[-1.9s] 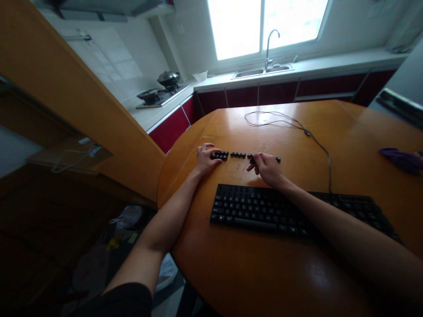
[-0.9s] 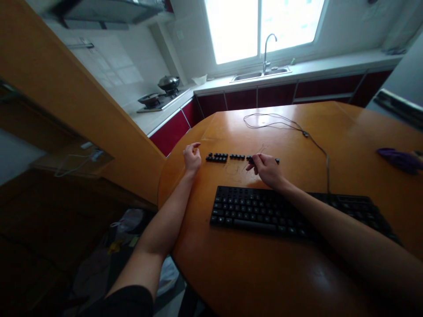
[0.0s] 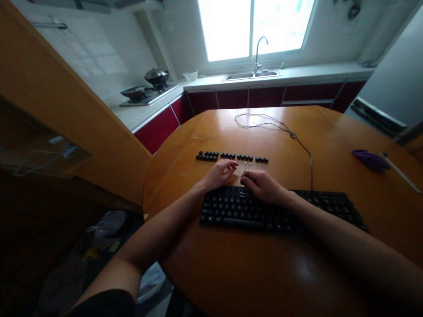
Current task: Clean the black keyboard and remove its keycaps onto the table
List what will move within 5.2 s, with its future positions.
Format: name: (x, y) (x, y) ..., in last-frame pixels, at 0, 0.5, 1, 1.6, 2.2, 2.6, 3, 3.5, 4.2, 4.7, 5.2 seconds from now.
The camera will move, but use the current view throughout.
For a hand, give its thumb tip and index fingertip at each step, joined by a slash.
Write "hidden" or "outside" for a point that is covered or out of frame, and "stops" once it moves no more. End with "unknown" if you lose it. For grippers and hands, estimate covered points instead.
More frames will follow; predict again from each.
wire keycap puller with black handle: (244, 177) (242, 179) (252, 167) (252, 167) (253, 167) (253, 165) (253, 166) (252, 167) (253, 167) (253, 167) (261, 159)
black keycap: hidden hidden (245, 177) (245, 177) (246, 179) (220, 158) stops
left hand: (234, 168)/(239, 167) (236, 171)/(239, 169) (245, 179)/(242, 174) (246, 180)/(250, 176) (246, 181)/(250, 177) (223, 160)/(223, 155) (220, 162)/(221, 157) (219, 161)/(219, 156) (220, 161)/(220, 156) (219, 161)/(220, 156) (202, 150)/(208, 143)
right hand: (242, 180)/(246, 187) (240, 181)/(245, 190) (252, 158)/(250, 170) (251, 160)/(250, 171) (252, 159)/(252, 171) (253, 158)/(252, 170) (253, 158)/(252, 171) (253, 159)/(251, 172) (253, 159)/(251, 172) (252, 159)/(251, 173) (263, 149)/(259, 164)

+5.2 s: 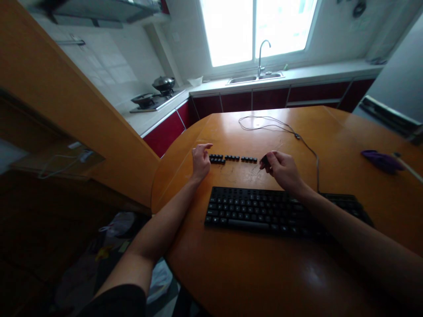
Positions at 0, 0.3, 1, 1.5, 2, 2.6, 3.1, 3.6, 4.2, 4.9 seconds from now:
wire keycap puller with black handle: (265, 160) (265, 166) (259, 178) (259, 177) (256, 182) (255, 180) (264, 168) stops
black keycap: hidden hidden hidden hidden hidden (256, 193) (255, 179) (255, 177) (257, 178) (258, 179)
left hand: (206, 152)/(213, 146) (214, 155)/(220, 151) (221, 163)/(222, 153) (222, 163)/(224, 154) (228, 163)/(231, 157) (230, 164)/(233, 162) (236, 167)/(238, 166) (257, 180)/(257, 172) (255, 182)/(262, 177) (256, 180)/(261, 179)
right hand: (267, 151)/(263, 166) (264, 164)/(263, 172) (258, 175)/(259, 183) (259, 176)/(259, 183) (254, 185)/(254, 191) (253, 176)/(255, 188) (264, 161)/(261, 173) (265, 165)/(261, 174) (262, 164)/(262, 174) (265, 161)/(264, 173)

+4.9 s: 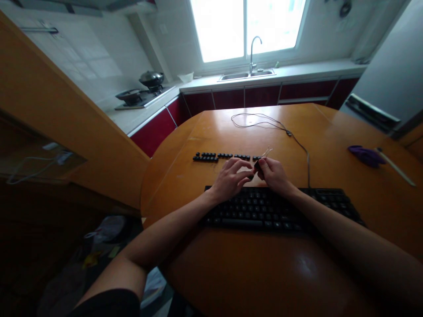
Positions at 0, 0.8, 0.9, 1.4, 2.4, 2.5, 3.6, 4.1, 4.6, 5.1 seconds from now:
wire keycap puller with black handle: (258, 166) (260, 165) (259, 164) (259, 165) (259, 165) (259, 165) (262, 162) (261, 173) (252, 183) (253, 181)
black keycap: (251, 177) (221, 159) stops
left hand: (250, 178)/(254, 177) (221, 160)/(222, 156) (221, 161)/(222, 158) (220, 163)/(222, 156) (220, 162)/(221, 158) (219, 162)/(221, 158) (212, 150)/(218, 146) (245, 177)/(252, 180) (246, 179)/(250, 182) (247, 181)/(250, 183)
right hand: (258, 159)/(257, 170) (260, 156)/(259, 169) (260, 156)/(259, 169) (260, 157)/(259, 170) (260, 157)/(257, 172) (259, 157)/(258, 172) (263, 153)/(261, 168) (258, 172)/(260, 178) (251, 188)/(252, 192) (251, 183)/(254, 191)

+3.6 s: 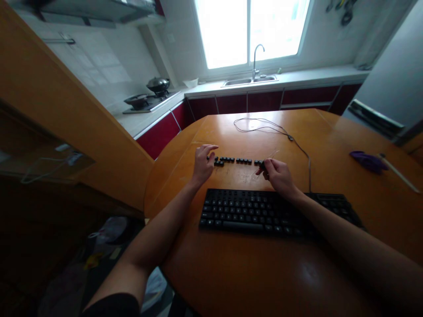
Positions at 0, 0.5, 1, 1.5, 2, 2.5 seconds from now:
wire keycap puller with black handle: (263, 166) (262, 176) (252, 187) (254, 184) (264, 173) (260, 174)
black keycap: hidden hidden hidden (253, 196) (256, 183) (251, 183)
left hand: (214, 153)/(220, 149) (246, 181)/(253, 184) (247, 183)/(251, 185) (248, 184)/(250, 187) (251, 183)/(252, 182) (253, 187)/(256, 183)
right hand: (264, 157)/(261, 172) (259, 176)/(260, 182) (251, 192)/(253, 195) (252, 186)/(255, 195) (262, 167)/(260, 178) (259, 172)/(257, 180)

